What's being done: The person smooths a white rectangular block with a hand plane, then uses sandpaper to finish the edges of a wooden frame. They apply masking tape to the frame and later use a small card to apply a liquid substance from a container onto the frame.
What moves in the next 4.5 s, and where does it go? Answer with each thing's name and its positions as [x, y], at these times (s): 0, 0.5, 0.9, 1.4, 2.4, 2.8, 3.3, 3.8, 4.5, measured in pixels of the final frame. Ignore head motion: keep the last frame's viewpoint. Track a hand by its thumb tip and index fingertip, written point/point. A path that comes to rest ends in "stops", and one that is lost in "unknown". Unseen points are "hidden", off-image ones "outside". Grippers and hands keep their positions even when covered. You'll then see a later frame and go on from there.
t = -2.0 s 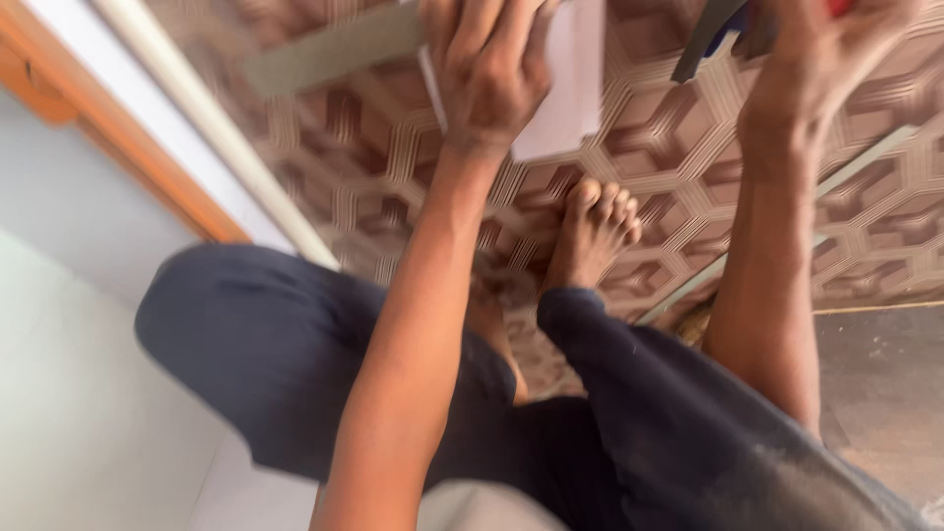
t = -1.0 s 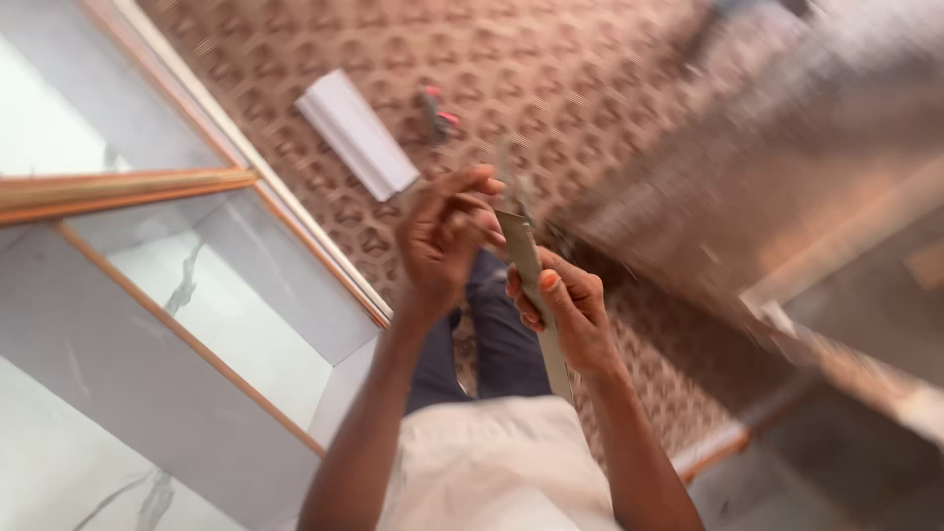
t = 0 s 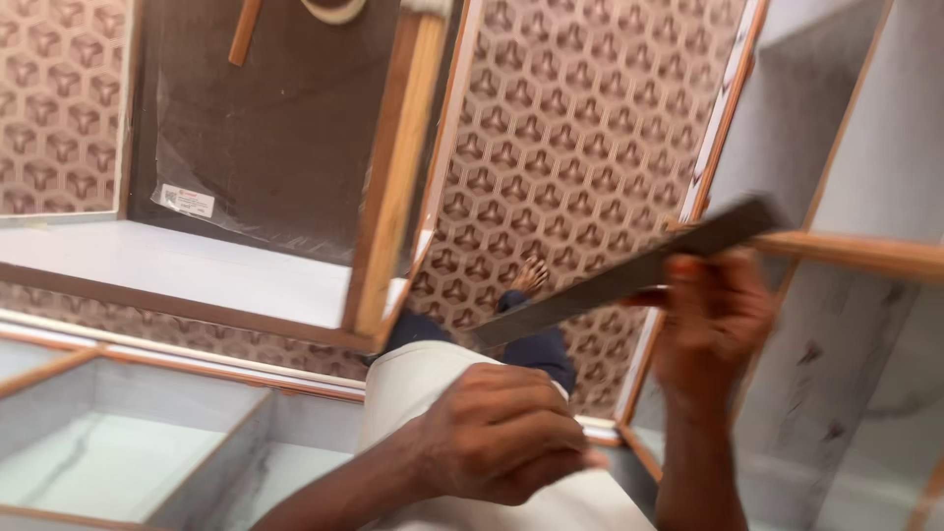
dark brown laminate strip: [627, 276] [451, 246] [438, 256] [437, 246] [460, 244] [463, 245] [472, 222] [469, 242] [456, 166]
left hand: [567, 453]/[545, 438] [439, 242]/[415, 195] [415, 210]/[397, 169] [428, 177]/[403, 152] [420, 176]/[404, 134] [424, 179]/[413, 142] [400, 325]/[392, 288] [410, 321]/[392, 289] [468, 201]/[403, 200]
right hand: [670, 274]/[664, 265] [455, 160]/[453, 169] [464, 54]/outside [443, 61]/[400, 19] [446, 28]/outside [439, 41]/[402, 13] [444, 59]/[405, 22] outside [488, 81]/[444, 62]

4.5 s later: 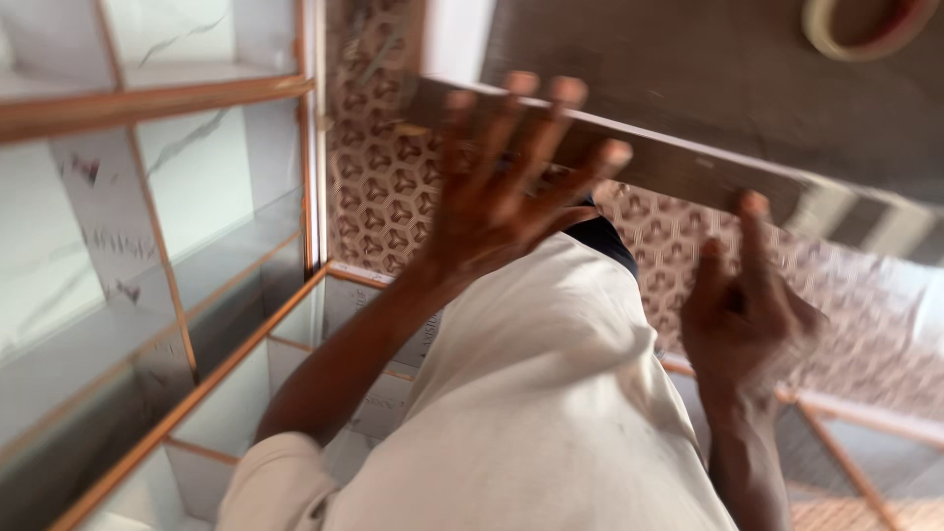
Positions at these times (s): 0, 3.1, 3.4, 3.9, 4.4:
dark brown laminate strip: [605, 152] outside stops
white plastic glue jar: hidden hidden [891, 340] [673, 332] [628, 356]
white plastic spreader card: hidden hidden [832, 351] [706, 329] [830, 331]
left hand: [580, 211]/[596, 152] outside [838, 396]/outside [649, 337]/[671, 227] [603, 334]/[612, 235]
right hand: [706, 243]/[741, 204] [881, 199]/[902, 210] [780, 352]/[835, 326] [650, 365]/[736, 342] [823, 381]/[814, 345]

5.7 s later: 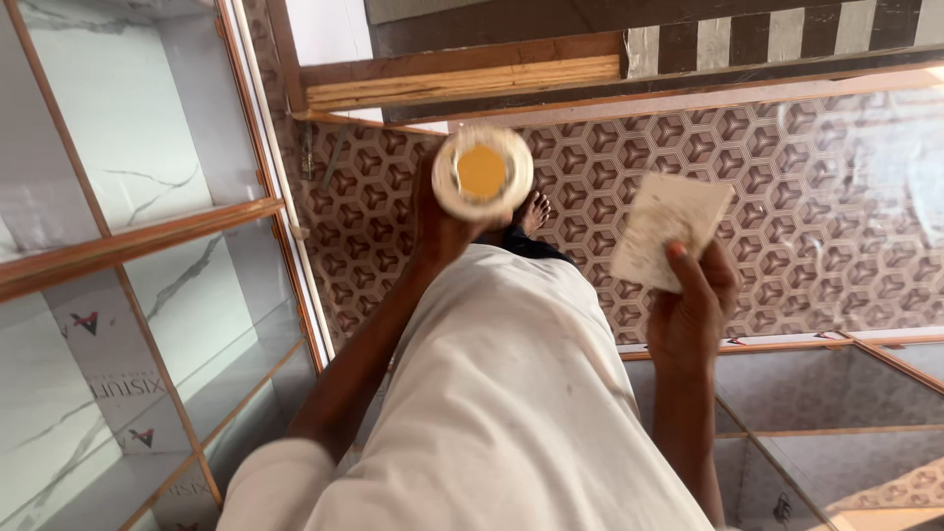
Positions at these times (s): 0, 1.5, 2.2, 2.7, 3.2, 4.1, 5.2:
white plastic glue jar: [482, 173] [480, 43] stops
white plastic spreader card: [671, 232] [622, 312] [678, 308] [683, 317] [675, 326] [633, 362] [655, 368]
left hand: [452, 190]/[414, 160] [590, 274]/[581, 267] [588, 332]/[608, 317] [606, 333]/[603, 318] [583, 333]/[595, 317] [589, 328]/[604, 316] [585, 281]/[580, 288]
right hand: [674, 251]/[675, 235] [620, 314]/[625, 310] [623, 335]/[639, 335] [619, 360]/[636, 354] [618, 359]/[632, 357] [611, 346]/[630, 348] [682, 360]/[685, 353]

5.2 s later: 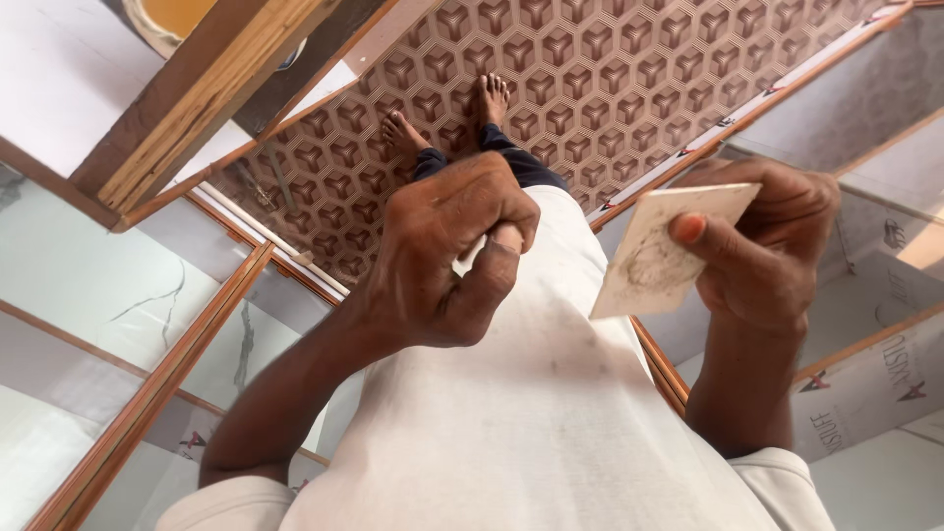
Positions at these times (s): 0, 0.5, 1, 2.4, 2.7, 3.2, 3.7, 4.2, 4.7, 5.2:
white plastic spreader card: [667, 251] [661, 316] [668, 312] [706, 286] [712, 274] [721, 266] [737, 273] [733, 283] [747, 293] [743, 294]
left hand: [522, 218]/[520, 232] [603, 298]/[612, 268] [613, 278]/[611, 256] [638, 246]/[650, 229] [651, 229]/[662, 222] [628, 261]/[586, 269] [721, 218]/[718, 195] [691, 246]/[657, 247] [697, 254]/[724, 236] [711, 226]/[708, 206]
right hand: [694, 227]/[694, 213] [656, 288]/[649, 274] [665, 290]/[663, 277] [692, 261]/[720, 241] [703, 261]/[719, 240] [779, 243]/[777, 228] [758, 260]/[759, 233] [791, 246]/[775, 242] [781, 261]/[770, 246] [757, 261]/[753, 241]

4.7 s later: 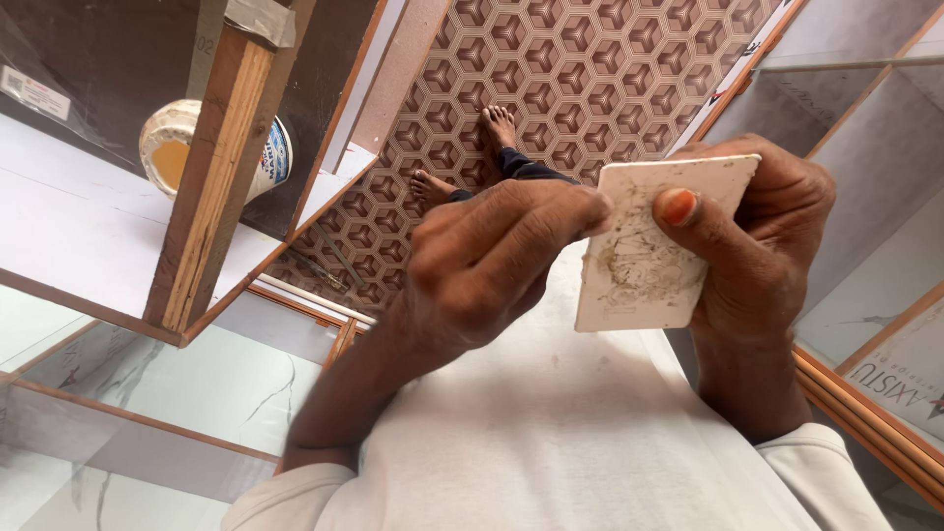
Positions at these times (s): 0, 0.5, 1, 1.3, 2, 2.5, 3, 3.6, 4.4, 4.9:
white plastic spreader card: [661, 243] [649, 246] [664, 234] [661, 246] [643, 238] [640, 203] [621, 147] [608, 186] [548, 218] [482, 264]
left hand: [599, 223]/[602, 200] [584, 197]/[569, 181] [598, 243]/[586, 240] [595, 227]/[585, 201] [582, 210]/[587, 180] [584, 198]/[591, 155] [582, 201]/[574, 178] [582, 225]/[571, 203] [532, 163]/[549, 176] [459, 149]/[508, 184]
right hand: [685, 201]/[679, 190] [653, 210]/[659, 191] [694, 198]/[682, 198] [698, 212]/[690, 204] [646, 223]/[650, 204] [630, 161]/[651, 140] [577, 193]/[611, 179] [592, 217]/[613, 199] [626, 292]/[603, 248] [515, 231]/[534, 208]

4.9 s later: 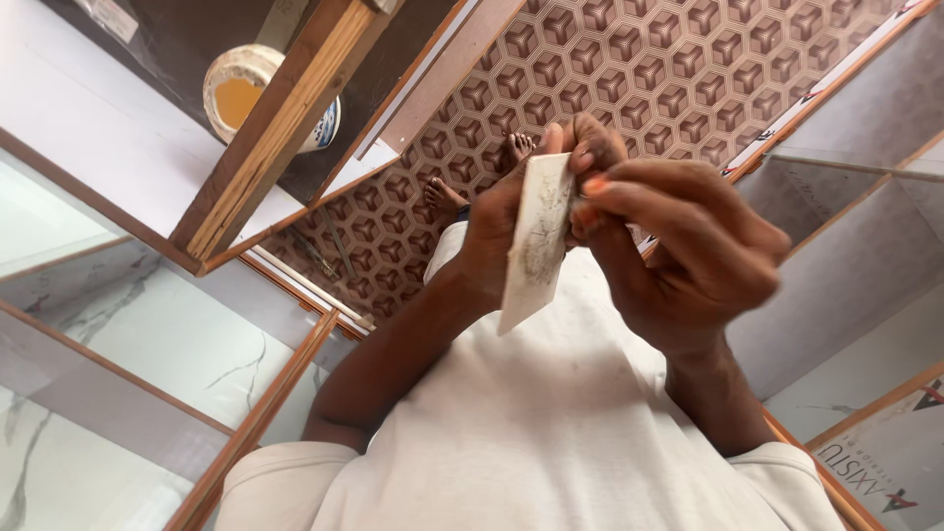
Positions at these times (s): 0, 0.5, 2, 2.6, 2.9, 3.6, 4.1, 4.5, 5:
white plastic spreader card: [537, 239] [571, 251] [576, 195] [583, 189] [571, 180] [536, 183] [539, 200] [559, 203] [541, 175]
left hand: [536, 131]/[571, 174] [560, 149]/[576, 174] [569, 180]/[543, 180] [573, 184]/[558, 178] [565, 177]/[552, 177] [488, 128]/[483, 134] [519, 162]/[502, 156] [549, 173]/[526, 162] [532, 154]/[517, 149]
right hand: [583, 208]/[606, 190] [614, 176]/[596, 174] [593, 182]/[622, 188] [618, 168]/[619, 157] [605, 152]/[613, 142] [643, 156]/[635, 180] [584, 184]/[595, 156] [593, 188]/[603, 168] [571, 161]/[595, 142]

